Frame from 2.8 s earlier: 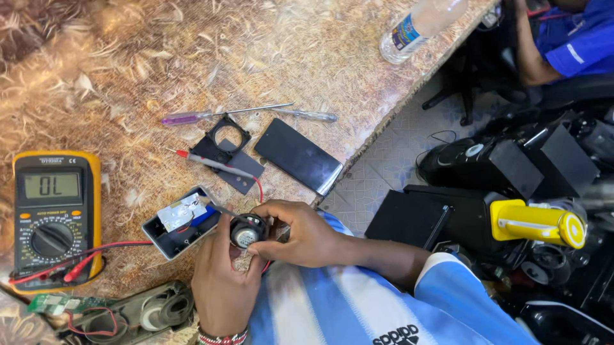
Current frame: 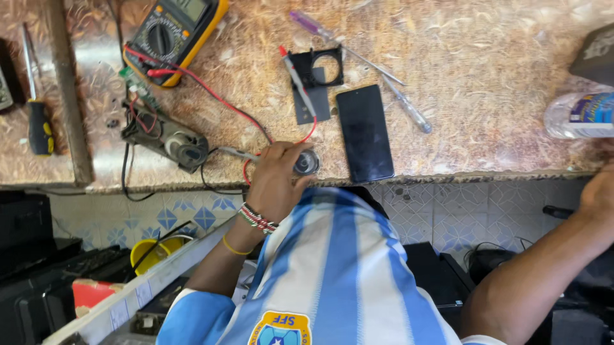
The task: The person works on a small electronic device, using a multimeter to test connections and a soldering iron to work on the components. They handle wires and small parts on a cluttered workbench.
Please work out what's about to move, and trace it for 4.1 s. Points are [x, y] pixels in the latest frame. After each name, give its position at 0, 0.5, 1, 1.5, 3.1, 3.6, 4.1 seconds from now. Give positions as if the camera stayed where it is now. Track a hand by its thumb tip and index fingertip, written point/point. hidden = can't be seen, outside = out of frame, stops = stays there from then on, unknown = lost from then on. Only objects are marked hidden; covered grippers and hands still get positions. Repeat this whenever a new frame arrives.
small silver round speaker: [305, 162] [514, 46] outside hidden outside outside outside
open grey plastic casing: [597, 55] [597, 55] outside outside outside stops
white circuit board with blue battery: [236, 96] [236, 96] [613, 7] outside outside stops
left hand: [316, 180]/[311, 145] [572, 52]/[540, 55] outside outside outside outside outside
right hand: outside/[611, 141] outside outside outside unknown

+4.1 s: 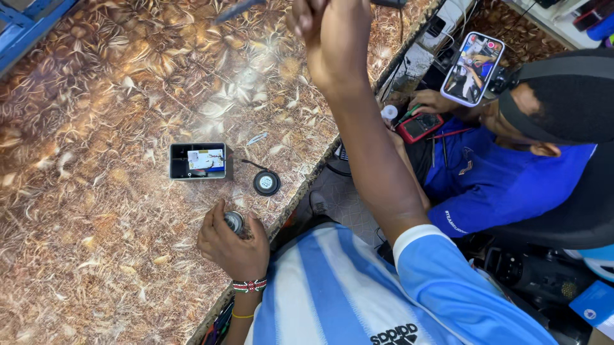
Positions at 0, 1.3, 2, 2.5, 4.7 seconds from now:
small silver round speaker: [233, 223] hidden [220, 224] [220, 224] hidden
black round speaker with white label: [267, 182] [269, 181] [262, 190] [262, 194] [278, 184]
soldering iron: [297, 2] [351, 172] [338, 166] [330, 172] [336, 150]
left hand: [248, 214]/[221, 203] [276, 188]/[246, 177] [263, 189]/[254, 175] [262, 178]/[258, 177] [272, 170]/[268, 174]
right hand: outside/[327, 13] [339, 172]/[351, 163] [334, 160]/[339, 164] [327, 166]/[329, 173] [341, 146]/[341, 142]

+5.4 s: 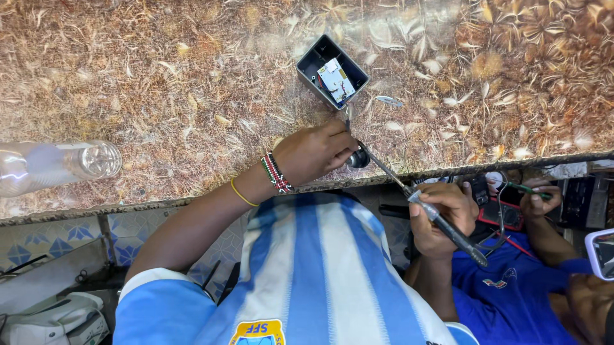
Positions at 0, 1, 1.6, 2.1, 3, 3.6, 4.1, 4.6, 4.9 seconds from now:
soldering iron: [423, 205] [415, 215] [438, 216] [454, 194] [403, 195] [390, 190] [389, 191] [389, 190] [394, 189]
short black wire: [347, 125] [358, 130] [355, 134] [353, 137] [343, 132] [340, 131] stops
left hand: [350, 151]/[349, 149] [353, 154]/[357, 153] [353, 153]/[365, 143] [352, 152]/[363, 131] [347, 144]/[354, 126] [342, 146]/[354, 129] [343, 145]/[353, 130] [344, 144]/[352, 129] [344, 143]/[347, 129]
right hand: [407, 202]/[421, 200] [401, 212]/[410, 210] [426, 212]/[437, 207] [445, 190]/[456, 184] [399, 198]/[407, 193] [386, 198]/[391, 196] [387, 200]/[390, 198] [386, 200]/[389, 198] [393, 199]/[399, 193]

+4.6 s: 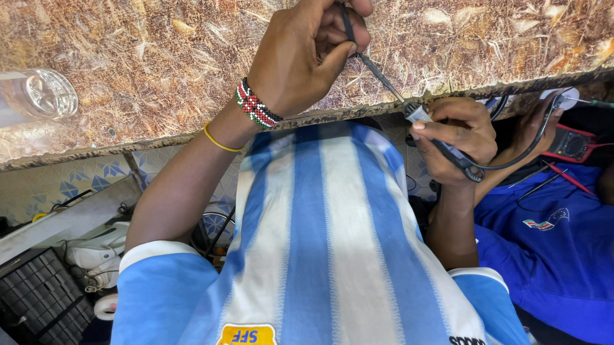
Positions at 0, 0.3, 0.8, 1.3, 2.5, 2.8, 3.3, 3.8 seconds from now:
soldering iron: [418, 116] [426, 114] [498, 109] [509, 105] outside outside outside outside
short black wire: [348, 25] [345, 20] [320, 18] [302, 33] stops
left hand: [351, 45]/[363, 14] [351, 43]/[355, 15] outside outside outside outside outside outside
right hand: [413, 130]/[418, 127] [423, 128]/[433, 119] [502, 131]/[519, 117] [514, 126]/[528, 113] outside outside outside outside

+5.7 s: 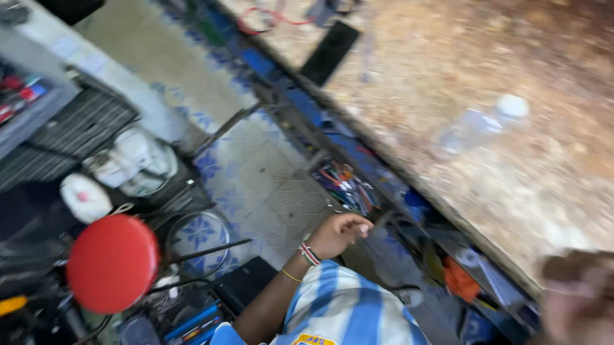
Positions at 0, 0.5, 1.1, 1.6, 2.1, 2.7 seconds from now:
left hand: [366, 227]/[371, 228] [177, 160]/[185, 160] [140, 24]/[146, 23] [112, 26]/[117, 28] [65, 10]/[69, 13] outside
right hand: [612, 303]/outside [224, 141]/[218, 145] outside/[159, 7] outside outside outside

